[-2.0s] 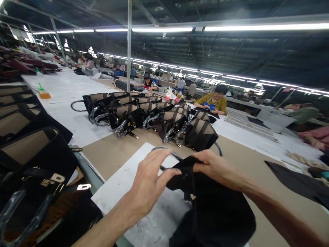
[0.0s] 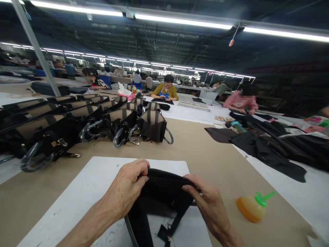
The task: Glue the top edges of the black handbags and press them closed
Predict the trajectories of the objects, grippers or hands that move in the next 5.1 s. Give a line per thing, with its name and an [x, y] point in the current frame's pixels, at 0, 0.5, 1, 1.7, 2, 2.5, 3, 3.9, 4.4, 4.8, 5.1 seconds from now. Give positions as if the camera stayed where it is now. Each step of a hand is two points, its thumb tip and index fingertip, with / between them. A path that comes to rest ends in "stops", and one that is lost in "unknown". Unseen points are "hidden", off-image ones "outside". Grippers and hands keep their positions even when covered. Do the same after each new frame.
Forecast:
black handbag with plastic-wrapped handles: [159, 206] [159, 199] [161, 201] [161, 199] [161, 199] [158, 202] [158, 198] [169, 207] [153, 205] [156, 209] [155, 206]
left hand: [143, 179]/[142, 182] [146, 168]/[146, 173] [156, 175]/[157, 180] [154, 170]/[156, 174] [152, 170]/[154, 172] [149, 170]/[150, 172] [143, 173]/[144, 172] [164, 203]/[141, 157] [112, 183]/[132, 155] [151, 173]/[156, 168] [152, 171]/[155, 171]
right hand: [186, 185]/[181, 180] [183, 180]/[180, 171] [182, 182]/[180, 170] [180, 174]/[177, 175] [179, 172]/[176, 175] [162, 169]/[163, 175] [159, 167]/[162, 173] [165, 167]/[170, 176] [174, 171]/[181, 184] [171, 173]/[172, 180] [170, 172]/[173, 180]

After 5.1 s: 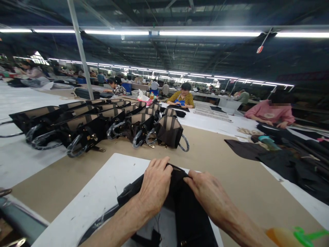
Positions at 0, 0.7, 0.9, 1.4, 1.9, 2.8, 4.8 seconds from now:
black handbag with plastic-wrapped handles: [171, 208] [169, 206] [169, 206] [168, 204] [167, 203] [163, 196] hidden
left hand: [170, 173]/[172, 173] [169, 168]/[170, 172] [169, 168]/[170, 171] [169, 167]/[169, 170] [168, 166]/[169, 169] [158, 166]/[160, 163] unknown
right hand: [187, 178]/[189, 186] [187, 181]/[188, 181] [182, 176]/[183, 175] [180, 170]/[184, 176] [178, 171]/[180, 172] [175, 165]/[182, 173] unknown

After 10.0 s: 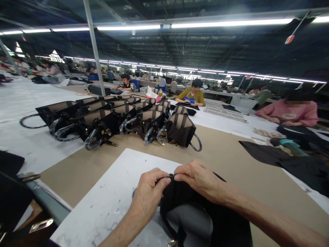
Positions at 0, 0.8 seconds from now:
right hand: [175, 176]/[183, 185] [195, 174]/[200, 183]

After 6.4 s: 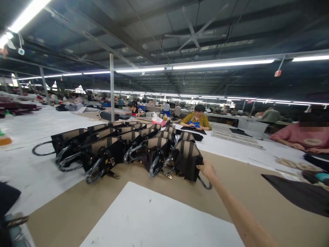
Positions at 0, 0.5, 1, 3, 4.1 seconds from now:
black handbag with tan striped lining: [187, 160] [215, 211] outside outside outside
right hand: [197, 163]/[199, 163] [251, 210]/[249, 207] outside outside/[207, 235] outside/[211, 238]

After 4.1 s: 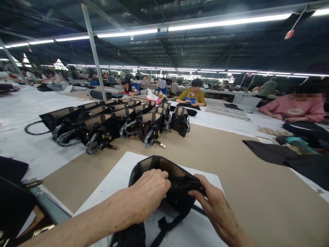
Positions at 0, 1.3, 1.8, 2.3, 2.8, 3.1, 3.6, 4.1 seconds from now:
black handbag with tan striped lining: [159, 196] [158, 189] [159, 186] [157, 187] [155, 186] [156, 186] stops
left hand: [163, 192]/[163, 195] [157, 162]/[156, 166] [151, 158]/[155, 161] [153, 156]/[156, 161] [154, 162]/[158, 158] [150, 166]/[154, 156] [152, 161]/[151, 162] [148, 164]/[148, 162]
right hand: [192, 189]/[191, 181] [183, 168]/[180, 171] [182, 166]/[180, 171] [179, 170]/[179, 165] [173, 164]/[174, 168] stops

